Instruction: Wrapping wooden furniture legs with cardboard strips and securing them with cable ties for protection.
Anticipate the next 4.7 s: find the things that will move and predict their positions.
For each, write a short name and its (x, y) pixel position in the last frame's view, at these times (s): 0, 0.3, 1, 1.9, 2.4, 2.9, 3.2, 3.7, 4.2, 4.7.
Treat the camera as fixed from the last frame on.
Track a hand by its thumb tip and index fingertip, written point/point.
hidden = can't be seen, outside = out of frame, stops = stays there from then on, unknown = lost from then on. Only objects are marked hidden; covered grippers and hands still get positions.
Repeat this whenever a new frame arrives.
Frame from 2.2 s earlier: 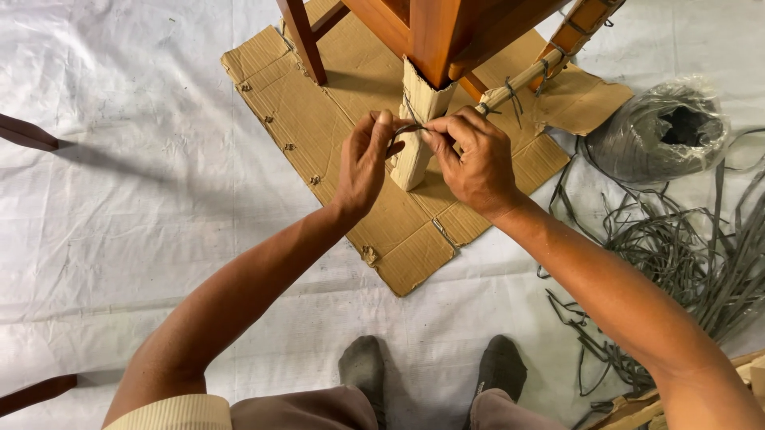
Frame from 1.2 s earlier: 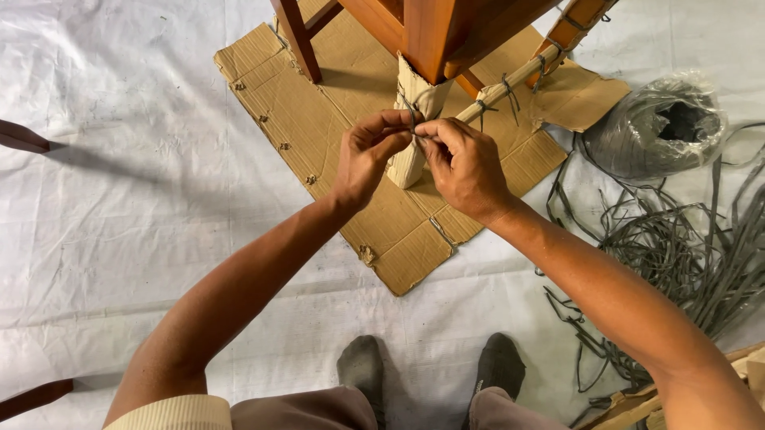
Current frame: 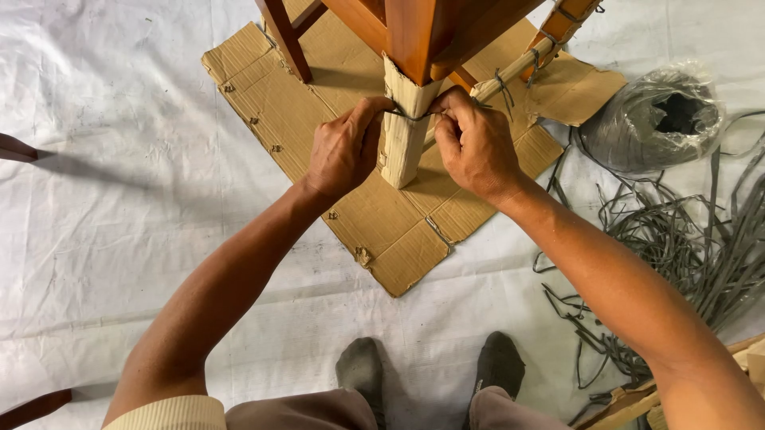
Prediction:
left hand: (379, 116)/(393, 105) (373, 115)/(391, 107) (405, 146)/(409, 142) (405, 123)/(411, 120) (404, 124)/(412, 120) (401, 120)/(410, 116) (396, 117)/(402, 109) (412, 120)/(406, 118) (399, 97)/(397, 100) (407, 99)/(404, 105)
right hand: (441, 114)/(435, 111) (444, 122)/(433, 121) (421, 132)/(408, 119) (427, 130)/(420, 125) (418, 127)/(415, 122) (416, 127)/(416, 123) (416, 133)/(411, 126) (411, 131)/(407, 126) (421, 133)/(426, 137) (415, 153)/(421, 155)

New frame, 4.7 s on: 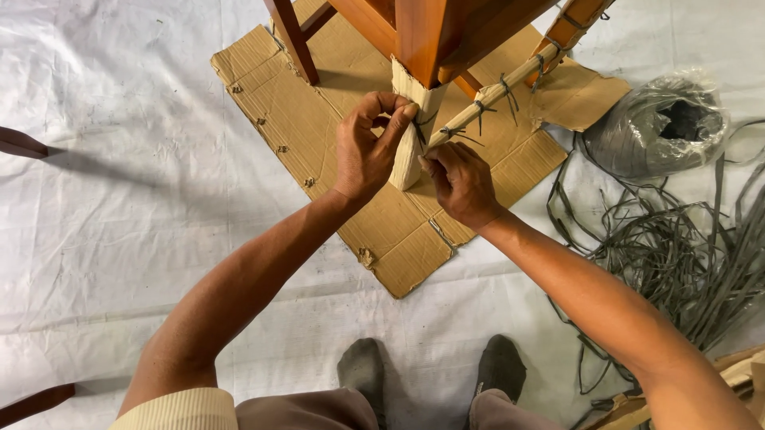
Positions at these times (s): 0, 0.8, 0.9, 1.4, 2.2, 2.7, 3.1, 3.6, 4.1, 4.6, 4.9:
dark gray plastic tie strip: (417, 125) (409, 149) stops
dark gray plastic tie strip: hidden hidden hidden hidden (562, 296) (564, 294) (535, 290) (491, 256) (428, 217) (500, 128) (446, 132)
left hand: (414, 107)/(411, 113) (430, 176)/(421, 167) (438, 194)/(433, 186) (498, 283)/(501, 277) (509, 307)/(511, 304) (500, 299)/(504, 295) (526, 288)/(542, 285) (466, 249)/(466, 249) (417, 221)/(414, 221) (383, 125)/(381, 108) (393, 111)/(401, 82)
right hand: (421, 159)/(426, 162) (436, 198)/(435, 198) (440, 208)/(442, 209) (525, 280)/(520, 277) (588, 318)/(581, 301) (565, 312)/(570, 290) (535, 310)/(532, 296) (516, 263)/(518, 267) (433, 224)/(435, 219) (496, 115)/(500, 122) (442, 109)/(430, 104)

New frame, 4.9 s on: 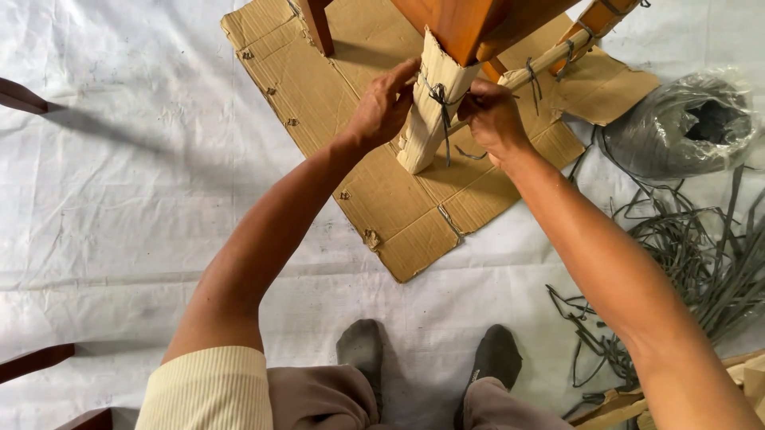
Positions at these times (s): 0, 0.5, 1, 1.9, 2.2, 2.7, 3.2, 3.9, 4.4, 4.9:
dark gray plastic tie strip: (466, 119) (459, 104) (456, 124) (440, 145) (432, 152) (434, 151) (434, 152) (432, 145) (441, 164) (436, 173)
left hand: (410, 92)/(421, 60) (394, 107)/(396, 113) (409, 112)/(410, 115) (415, 144)/(411, 145) (424, 147)/(417, 154) (443, 152)/(437, 159) (439, 159)/(435, 159) (438, 173)/(440, 163) (454, 183)/(453, 181) (456, 190)/(453, 193)
right hand: (465, 93)/(452, 87) (464, 104)/(462, 109) (463, 135)/(455, 141) (435, 166)/(433, 173) (432, 167)/(432, 171) (426, 169)/(426, 181) (441, 168)/(436, 167) (438, 154)/(445, 155) (451, 181)/(451, 178) (443, 190)/(445, 188)

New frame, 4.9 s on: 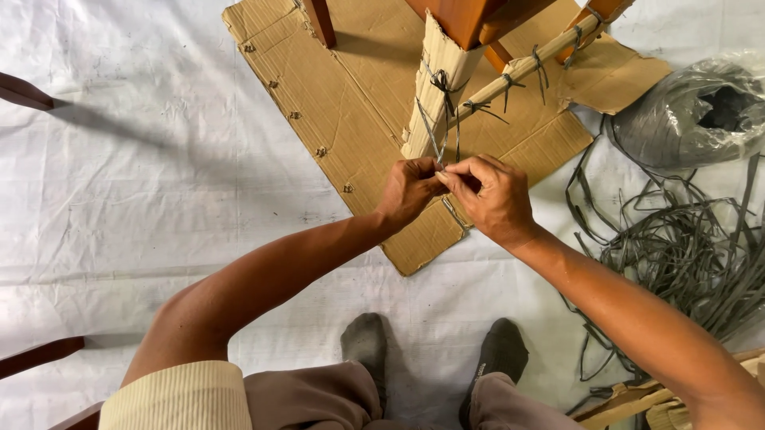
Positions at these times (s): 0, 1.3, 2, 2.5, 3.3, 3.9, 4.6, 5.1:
dark gray plastic tie strip: (439, 156) (438, 144) (432, 141) (431, 126) (436, 129) (437, 123) stops
left hand: (459, 175)/(457, 178) (441, 166)/(437, 172) (439, 125)/(437, 136) (438, 141)/(438, 134) (419, 135)/(408, 141) (406, 130)/(413, 122) (408, 112)/(415, 113) (414, 143)/(423, 148)
right hand: (445, 172)/(448, 171) (463, 164)/(441, 145) (445, 145)/(444, 146) (447, 142)/(445, 141) (462, 133)/(466, 128) (458, 137)/(463, 125) (468, 121)/(463, 115) (453, 129)/(447, 120)

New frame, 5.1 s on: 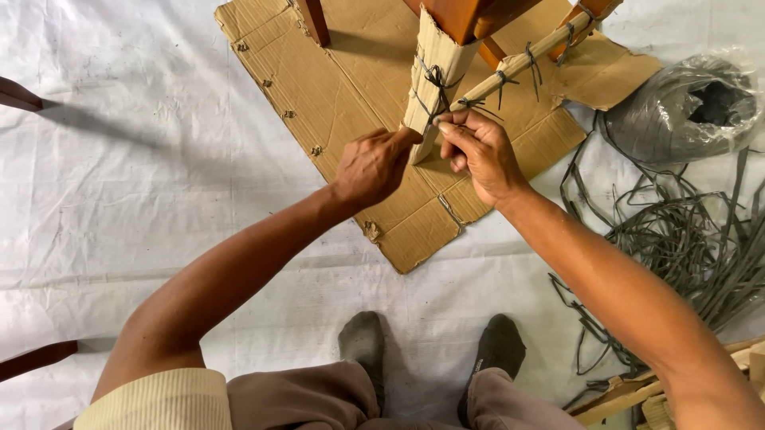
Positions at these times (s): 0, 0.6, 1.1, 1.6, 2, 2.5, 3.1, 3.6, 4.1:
left hand: (405, 141)/(414, 146) (424, 132)/(423, 136) (433, 122)/(430, 126) (436, 126)/(436, 130) (430, 132)/(422, 122) (429, 106)/(423, 106) (433, 110)/(429, 105) (429, 114)/(419, 102) (420, 147)/(407, 150)
right hand: (444, 126)/(438, 118) (430, 135)/(422, 129) (437, 137)/(428, 145) (437, 133)/(437, 129) (433, 137)/(427, 130) (428, 138)/(432, 135) (424, 142)/(431, 145) (420, 147)/(425, 145) (433, 173)/(434, 169)

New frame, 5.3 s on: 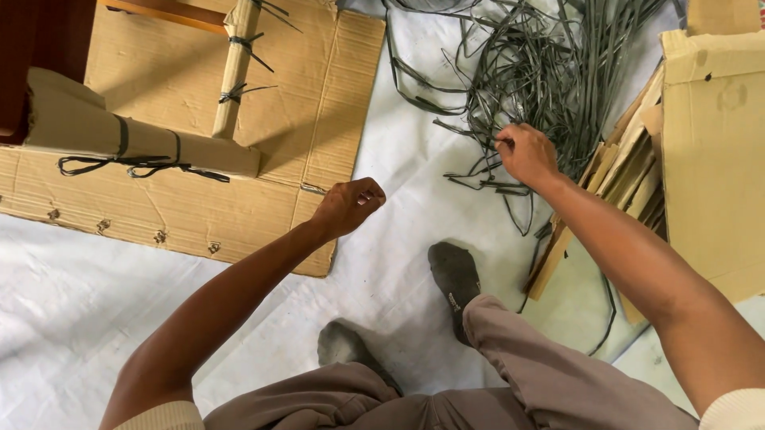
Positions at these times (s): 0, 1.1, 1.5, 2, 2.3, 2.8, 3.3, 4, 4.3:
dark gray plastic tie strip: (493, 143) (381, 177) (354, 180) (290, 174) (274, 157) (239, 74) (238, 108) (222, 129) (232, 151)
left hand: (380, 203)/(382, 197) (359, 182)/(364, 181) (313, 197)/(317, 196) (270, 189)/(279, 193) (236, 195)/(245, 198) (160, 116)/(133, 89) (183, 122)/(185, 122) (194, 166)/(200, 170) (215, 166)/(222, 174)
right hand: (500, 144)/(498, 140) (396, 177)/(397, 181) (384, 177)/(386, 174) (295, 177)/(295, 175) (301, 131)/(303, 132) (201, 62)/(203, 65) (186, 99)/(191, 105) (244, 140)/(250, 148) (244, 171)/(254, 179)

